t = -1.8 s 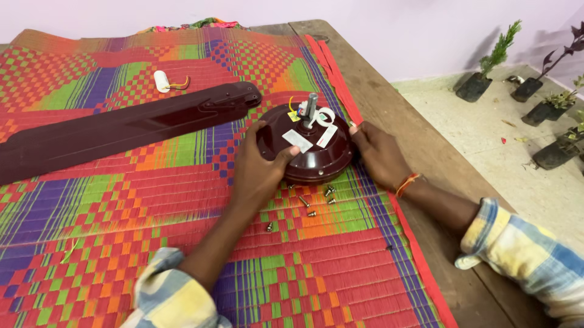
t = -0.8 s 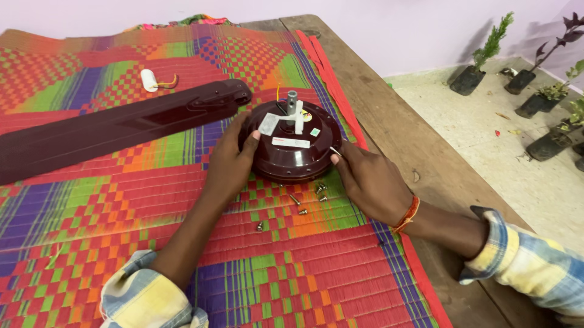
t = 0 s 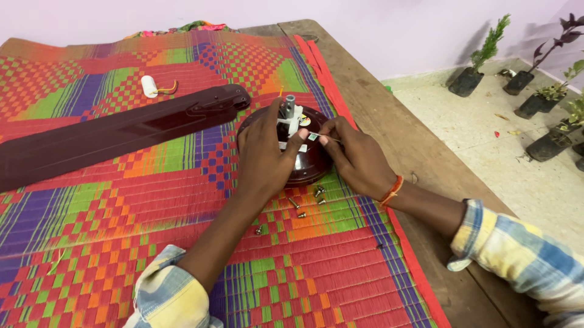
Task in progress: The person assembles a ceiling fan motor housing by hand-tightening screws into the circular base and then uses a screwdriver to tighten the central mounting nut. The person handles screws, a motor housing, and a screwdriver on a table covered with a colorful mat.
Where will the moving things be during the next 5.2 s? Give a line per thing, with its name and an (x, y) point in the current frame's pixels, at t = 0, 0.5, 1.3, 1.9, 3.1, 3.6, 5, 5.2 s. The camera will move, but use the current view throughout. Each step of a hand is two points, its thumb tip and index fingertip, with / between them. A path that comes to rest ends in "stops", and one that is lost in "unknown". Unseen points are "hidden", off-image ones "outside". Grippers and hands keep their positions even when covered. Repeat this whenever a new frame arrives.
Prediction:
small thin screwdriver: (327, 138) (326, 131) (325, 130) (316, 128) hidden hidden hidden hidden
left hand: (303, 131)/(276, 98) (295, 116)/(292, 99) (299, 124)/(287, 102) (299, 124)/(288, 100) (300, 126)/(293, 101) (297, 122)/(286, 100) (296, 126)/(292, 103) (295, 126)/(293, 104)
right hand: (325, 138)/(329, 132) (319, 129)/(320, 127) (315, 130)/(316, 126) (311, 126)/(309, 134) (310, 125)/(315, 142) (310, 127)/(306, 131) (319, 133)/(307, 124) (319, 129)/(311, 121)

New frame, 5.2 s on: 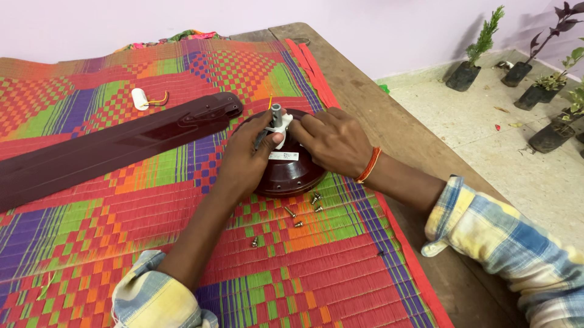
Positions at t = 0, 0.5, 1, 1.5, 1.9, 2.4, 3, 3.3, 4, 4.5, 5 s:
right hand: (309, 134)/(300, 127) (295, 129)/(299, 139) (293, 129)/(293, 146) (307, 132)/(299, 128) (313, 133)/(297, 124) (305, 130)/(296, 116) (301, 124)/(297, 126) (309, 127)/(299, 124) (301, 127)/(299, 117) (303, 132)/(297, 124) (305, 130)/(301, 125)

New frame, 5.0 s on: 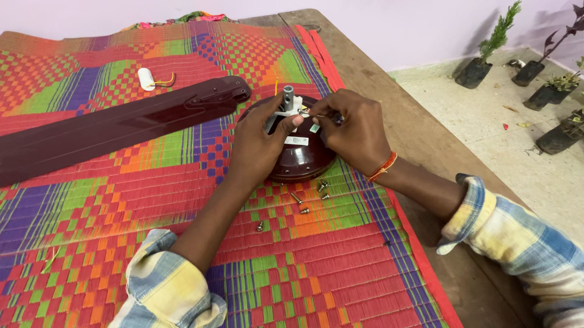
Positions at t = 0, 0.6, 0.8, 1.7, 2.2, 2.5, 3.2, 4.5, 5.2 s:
small thin screwdriver: (321, 116) (321, 115) (318, 117) (328, 113) (332, 113) (330, 104) (332, 110) (325, 113) (318, 120)
left hand: (302, 120)/(283, 94) (302, 119)/(283, 94) (302, 120)/(285, 95) (289, 109)/(277, 85) (295, 124)/(300, 112) (300, 110)/(303, 106) (305, 114)/(308, 110) (292, 100)/(289, 84) (280, 105)/(291, 86)
right hand: (317, 118)/(313, 112) (310, 116)/(314, 110) (315, 118)/(316, 110) (319, 117)/(316, 110) (323, 115)/(327, 111) (319, 107)/(322, 105) (320, 113)/(325, 113) (317, 118)/(318, 109) (315, 125)/(315, 114)

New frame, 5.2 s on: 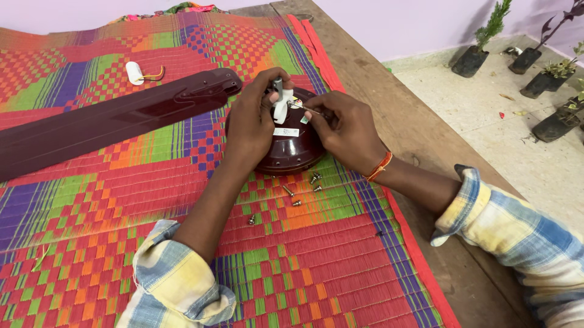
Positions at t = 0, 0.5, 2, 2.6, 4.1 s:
right hand: (309, 116)/(309, 104) (311, 111)/(312, 104) (313, 112)/(313, 107) (304, 108)/(315, 101) (319, 103)/(315, 104)

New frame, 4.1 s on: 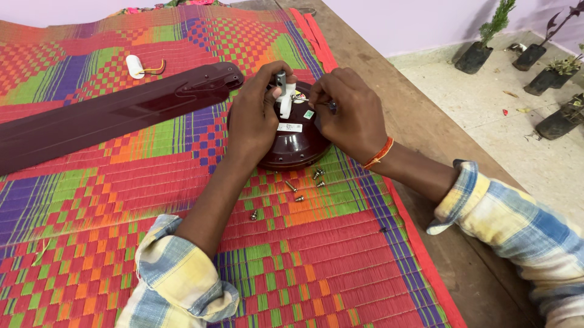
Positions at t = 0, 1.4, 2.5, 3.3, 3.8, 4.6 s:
small thin screwdriver: (324, 105) (315, 102) (319, 94) stops
right hand: (321, 99)/(318, 99) (302, 105)/(307, 97) (298, 100)/(304, 107) (296, 100)/(300, 104) (296, 98)/(300, 107) (298, 94)/(301, 106)

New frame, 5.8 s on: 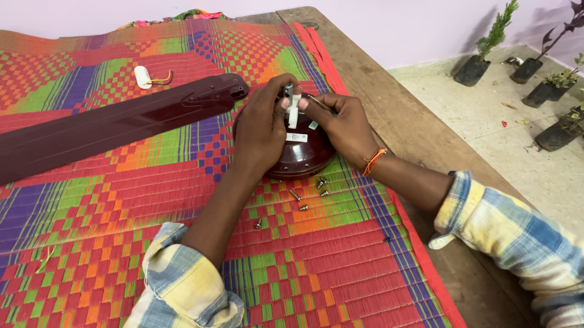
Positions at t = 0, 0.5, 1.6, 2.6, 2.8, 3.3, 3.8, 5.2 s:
small thin screwdriver: (321, 104) (322, 103) (323, 103) (322, 101) (324, 102) (322, 100) (327, 117) (329, 119)
right hand: (302, 104)/(304, 116) (300, 106)/(302, 114) (305, 104)/(301, 113) (305, 105)/(303, 110) (299, 108)/(303, 111) (301, 121)/(300, 105) (313, 117)/(306, 103) (314, 114)/(306, 106)

